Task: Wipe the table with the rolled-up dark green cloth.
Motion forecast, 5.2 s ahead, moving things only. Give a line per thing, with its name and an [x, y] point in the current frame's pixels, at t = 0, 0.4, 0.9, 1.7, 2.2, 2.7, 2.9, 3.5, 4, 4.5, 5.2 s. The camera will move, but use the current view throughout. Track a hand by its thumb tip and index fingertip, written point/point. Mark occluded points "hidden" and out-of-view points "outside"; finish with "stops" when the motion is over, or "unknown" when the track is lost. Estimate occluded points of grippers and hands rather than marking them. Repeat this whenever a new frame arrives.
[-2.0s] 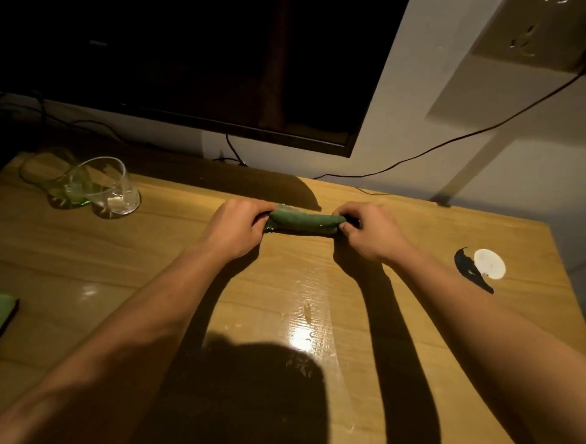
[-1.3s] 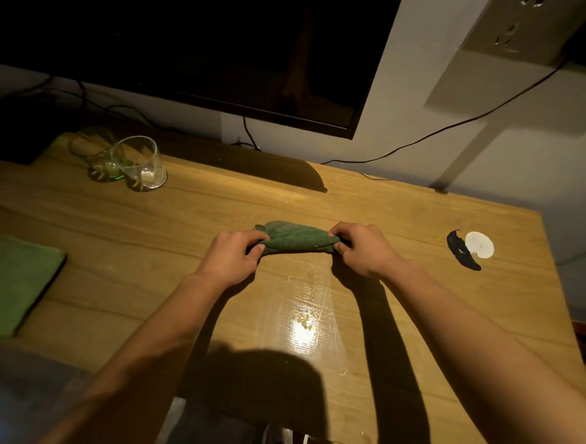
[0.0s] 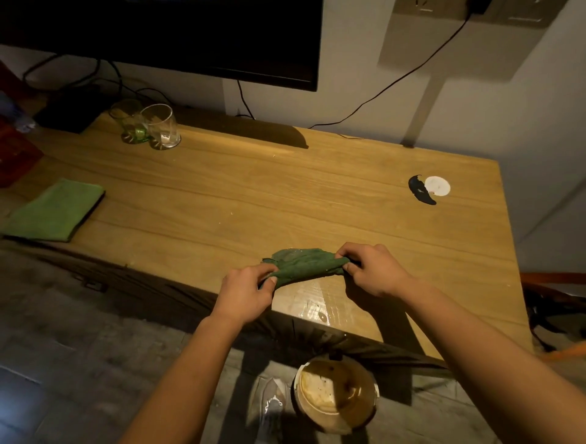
dark green cloth: [306, 265] [332, 301] [375, 362] [373, 385] [372, 370] [321, 278] [284, 184] [269, 127] [245, 151] [208, 197] [289, 281]
left hand: [274, 276]/[275, 264] [300, 311]/[301, 298] [348, 387]/[351, 367] [336, 373]/[347, 355] [334, 360]/[345, 347] [279, 256]/[291, 256] [249, 162]/[259, 161] [242, 118]/[248, 115] [215, 151]/[223, 147] [176, 210]/[183, 205] [250, 292]/[258, 285]
right hand: [345, 264]/[336, 263] [375, 306]/[365, 300] [409, 365]/[394, 349] [414, 399]/[404, 379] [410, 389]/[395, 373] [364, 269]/[352, 272] [323, 176]/[313, 178] [296, 122]/[295, 119] [273, 151]/[266, 150] [239, 189]/[230, 189] [326, 282]/[317, 281]

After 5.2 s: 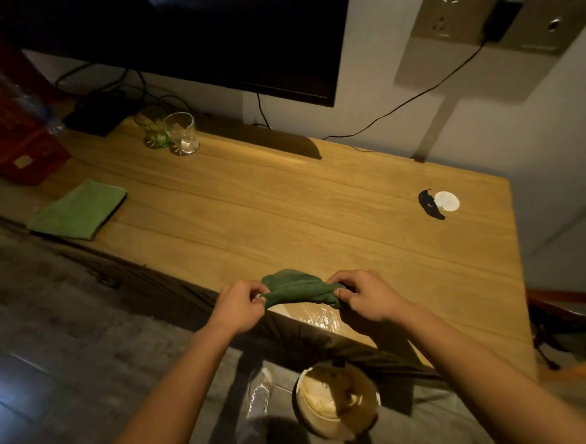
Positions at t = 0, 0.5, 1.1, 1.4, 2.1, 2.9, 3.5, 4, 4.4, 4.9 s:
dark green cloth: [299, 288] [369, 330] [363, 362] [363, 371] [368, 373] [318, 332] [177, 231] [130, 179] [116, 156] [119, 146]
left hand: [262, 297]/[269, 290] [334, 331]/[340, 324] [334, 368]/[337, 356] [330, 370]/[341, 352] [332, 374]/[346, 356] [268, 316]/[277, 310] [111, 212]/[129, 206] [65, 154]/[82, 148] [61, 138]/[75, 134] [77, 121]/[88, 122]
right hand: [335, 291]/[326, 290] [412, 356]/[400, 344] [404, 398]/[396, 373] [395, 386]/[389, 368] [407, 390]/[399, 374] [358, 345]/[347, 340] [198, 224]/[191, 222] [145, 163]/[140, 161] [130, 140]/[129, 138] [132, 137]/[132, 135]

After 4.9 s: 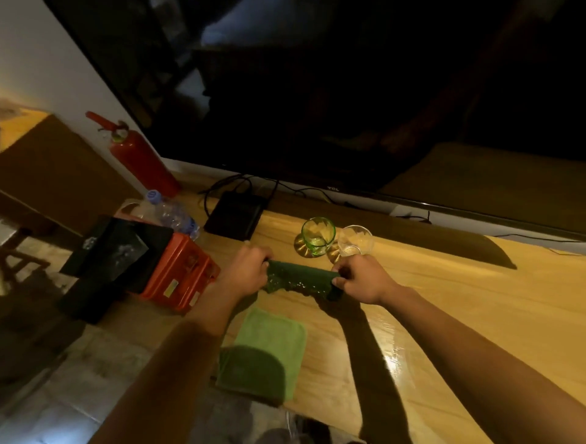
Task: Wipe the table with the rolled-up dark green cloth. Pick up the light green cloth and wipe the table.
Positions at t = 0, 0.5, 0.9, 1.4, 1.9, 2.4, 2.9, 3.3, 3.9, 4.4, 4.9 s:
dark green cloth: [302, 279] [288, 280] stops
light green cloth: [265, 355] [265, 355] [269, 348] [284, 381] outside [523, 412] [479, 427] [471, 407] [470, 276] [472, 256] [520, 401]
left hand: [267, 263]/[275, 260] [245, 301]/[256, 292] [248, 412]/[254, 350] [250, 422]/[270, 392] outside outside/[513, 409] outside/[485, 428] outside/[466, 413] [480, 291]/[478, 268] [482, 273]/[474, 253] [537, 438]/[528, 400]
right hand: [333, 281]/[330, 276] [311, 315]/[310, 300] [252, 398]/[274, 346] [298, 430]/[289, 390] outside outside/[551, 441] outside/[498, 436] outside/[491, 423] [483, 294]/[482, 270] [484, 274]/[481, 255] [542, 443]/[539, 404]

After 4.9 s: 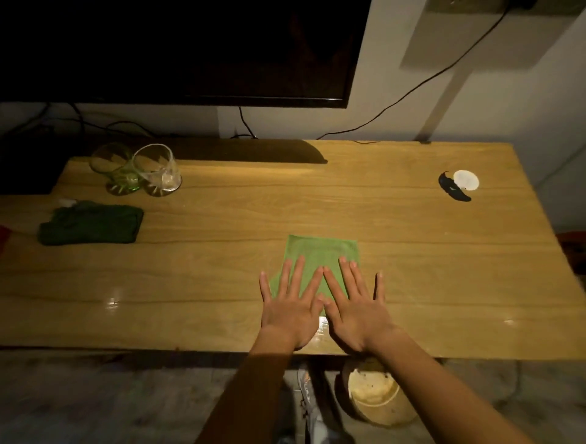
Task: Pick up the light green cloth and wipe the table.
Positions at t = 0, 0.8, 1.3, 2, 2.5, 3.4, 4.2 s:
light green cloth: [319, 270] [335, 195] [339, 147] [363, 251] [385, 306] [385, 149] [436, 268]
left hand: [323, 293]/[319, 264] [342, 211]/[336, 190] [341, 159]/[338, 140] [369, 273]/[362, 246] [395, 336]/[387, 302] [389, 160]/[386, 143] [440, 292]/[436, 263]
right hand: [325, 296]/[328, 265] [341, 215]/[341, 192] [342, 162]/[341, 144] [371, 276]/[370, 247] [394, 339]/[393, 303] [392, 163]/[390, 144] [444, 296]/[442, 265]

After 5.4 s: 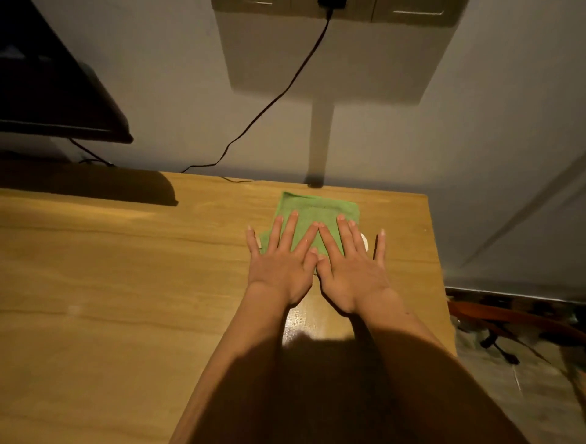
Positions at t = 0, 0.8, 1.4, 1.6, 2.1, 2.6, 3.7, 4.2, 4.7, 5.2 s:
light green cloth: [315, 223] [321, 246] outside outside [382, 310] [381, 204] outside outside [421, 437] outside
left hand: [314, 246]/[315, 217] [323, 273]/[319, 243] outside outside [383, 343]/[383, 303] [381, 224]/[377, 199] outside outside outside/[425, 433] outside
right hand: [321, 251]/[323, 219] [327, 279]/[327, 243] outside outside [385, 351]/[391, 305] [382, 230]/[383, 201] outside outside outside/[439, 430] outside

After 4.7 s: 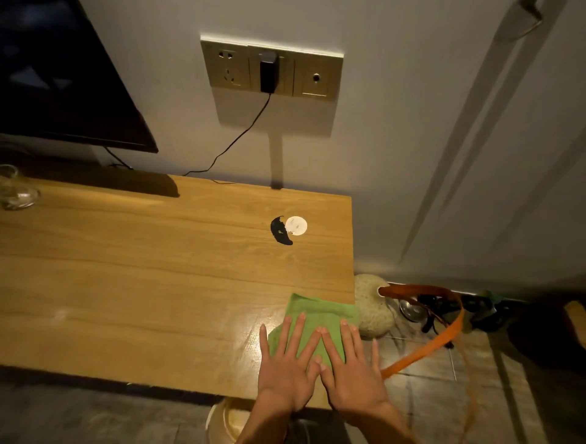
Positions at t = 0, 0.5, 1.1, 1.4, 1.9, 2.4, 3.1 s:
light green cloth: [318, 328] [295, 372] outside outside outside outside outside
left hand: [321, 357]/[320, 325] [297, 415]/[294, 368] outside outside outside outside outside
right hand: [321, 359]/[329, 325] [298, 422]/[303, 369] outside outside outside outside outside

